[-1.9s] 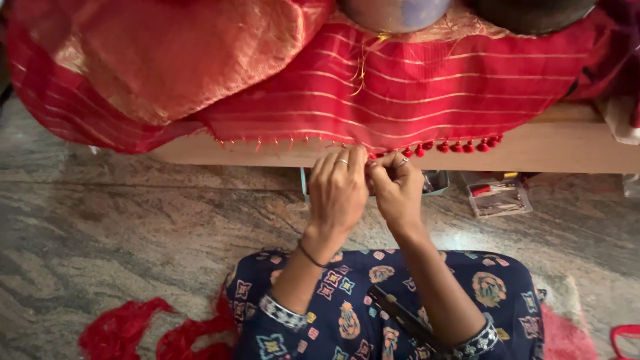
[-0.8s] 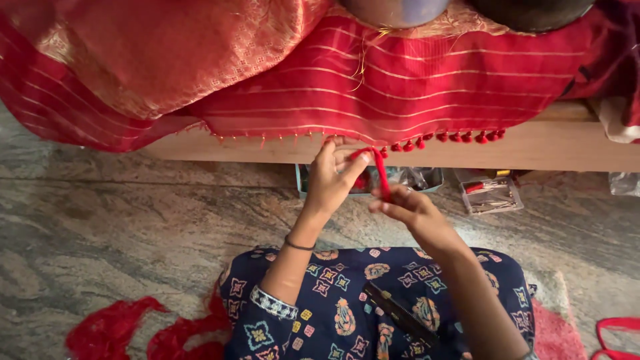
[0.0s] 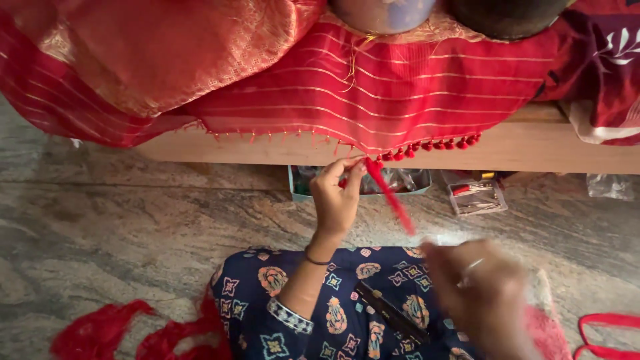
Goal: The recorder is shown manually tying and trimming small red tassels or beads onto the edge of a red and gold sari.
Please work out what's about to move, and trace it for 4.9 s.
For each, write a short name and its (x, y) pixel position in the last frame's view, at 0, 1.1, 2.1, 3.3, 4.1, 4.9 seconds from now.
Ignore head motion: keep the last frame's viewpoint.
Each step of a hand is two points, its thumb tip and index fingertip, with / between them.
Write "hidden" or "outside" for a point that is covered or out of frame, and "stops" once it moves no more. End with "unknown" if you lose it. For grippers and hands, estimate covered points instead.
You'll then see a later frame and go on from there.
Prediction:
red thread bundle: (388, 194) (363, 175) (376, 195) (381, 200) (369, 182) (367, 185)
left hand: (363, 162)/(364, 158) (357, 166)/(364, 166) (376, 162)/(377, 173) (379, 163)/(381, 158) (360, 177)/(367, 169) (381, 163)/(391, 167)
right hand: (425, 251)/(431, 250) (378, 151)/(368, 154) (388, 179)/(376, 180) (390, 246)/(384, 244) (373, 176)/(367, 178) (379, 179)/(382, 173)

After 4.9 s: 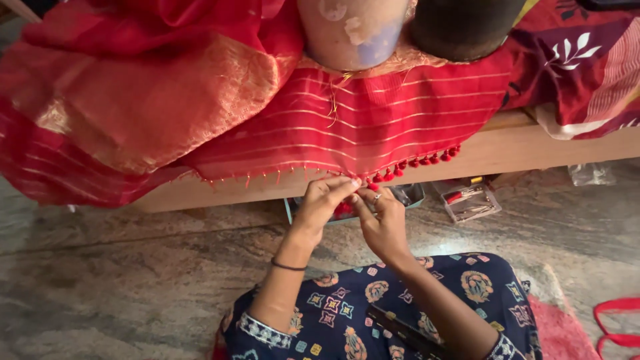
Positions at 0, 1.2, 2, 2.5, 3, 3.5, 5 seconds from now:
red thread bundle: (344, 205) (344, 202) (344, 204) (341, 199) (347, 188) (350, 186) (352, 186)
dark comb: (404, 333) (375, 202) (380, 205) (380, 200) (383, 269) (385, 322) (385, 322)
left hand: (353, 182)/(363, 185) (342, 180)/(351, 182) (344, 180)/(352, 183) (341, 178)/(342, 178) (347, 193)/(353, 196) (339, 196)/(332, 176) (347, 186)/(348, 177)
right hand: (354, 198)/(356, 191) (390, 202)/(371, 194) (390, 212)/(380, 201) (378, 197)/(358, 192) (377, 238)/(369, 228) (351, 192)/(342, 194) (367, 156)/(367, 154)

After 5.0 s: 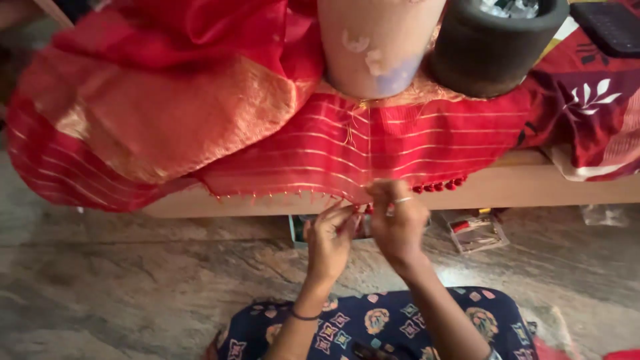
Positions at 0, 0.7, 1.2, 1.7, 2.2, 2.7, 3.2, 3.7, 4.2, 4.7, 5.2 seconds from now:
red thread bundle: (360, 214) (347, 223) (347, 221) (350, 217) (349, 222) (347, 221) (334, 222) (342, 227) (338, 230) (345, 225) (346, 222)
thin gold thread: (368, 160) hidden hidden hidden (365, 222) (351, 241) (338, 257) (354, 258) hidden hidden hidden
left hand: (354, 214)/(356, 204) (345, 210)/(347, 208) (344, 203)/(346, 203) (346, 205)/(356, 206) (349, 204)/(359, 209) (339, 200)/(349, 202) (329, 199)/(335, 198) (334, 204)/(332, 200) (333, 202)/(335, 203) (338, 200)/(343, 198) (339, 197)/(340, 198)
right hand: (377, 187)/(378, 185) (494, 354)/(500, 346) outside (393, 252)/(398, 249) (386, 220)/(388, 221) (348, 261)/(344, 263) (360, 279)/(356, 281) (373, 282)/(369, 284) (383, 265)/(378, 263) (345, 256)/(336, 256) (340, 264)/(335, 263)

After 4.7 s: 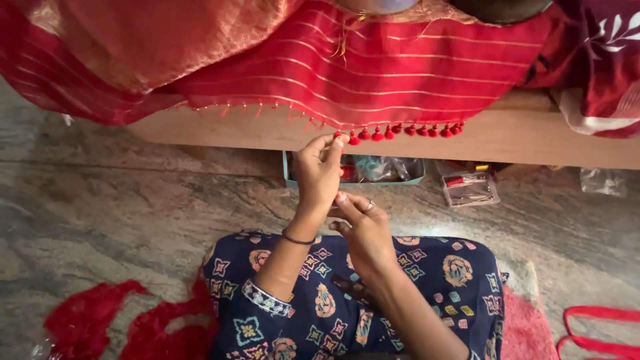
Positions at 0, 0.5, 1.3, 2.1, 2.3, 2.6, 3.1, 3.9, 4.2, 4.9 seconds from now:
thin gold thread: hidden hidden hidden hidden (346, 192) (344, 198) (343, 198) (341, 185) (341, 180) (387, 180)
left hand: (339, 138)/(344, 138) (340, 135)/(342, 137) (328, 133)/(336, 132) (328, 135)/(335, 137) (333, 137)/(329, 138) (328, 134)/(327, 133) (328, 134)/(325, 132) (329, 140)/(327, 137) (330, 141)/(327, 139) (336, 144)/(338, 142)
right hand: (340, 197)/(331, 197) (335, 205)/(330, 204) (340, 196)/(334, 192) (335, 200)/(334, 201) (350, 212)/(347, 210) (348, 219)/(345, 221) (352, 223)/(351, 225) (345, 186)/(348, 167) (343, 189)/(339, 188) (405, 179)/(401, 179)

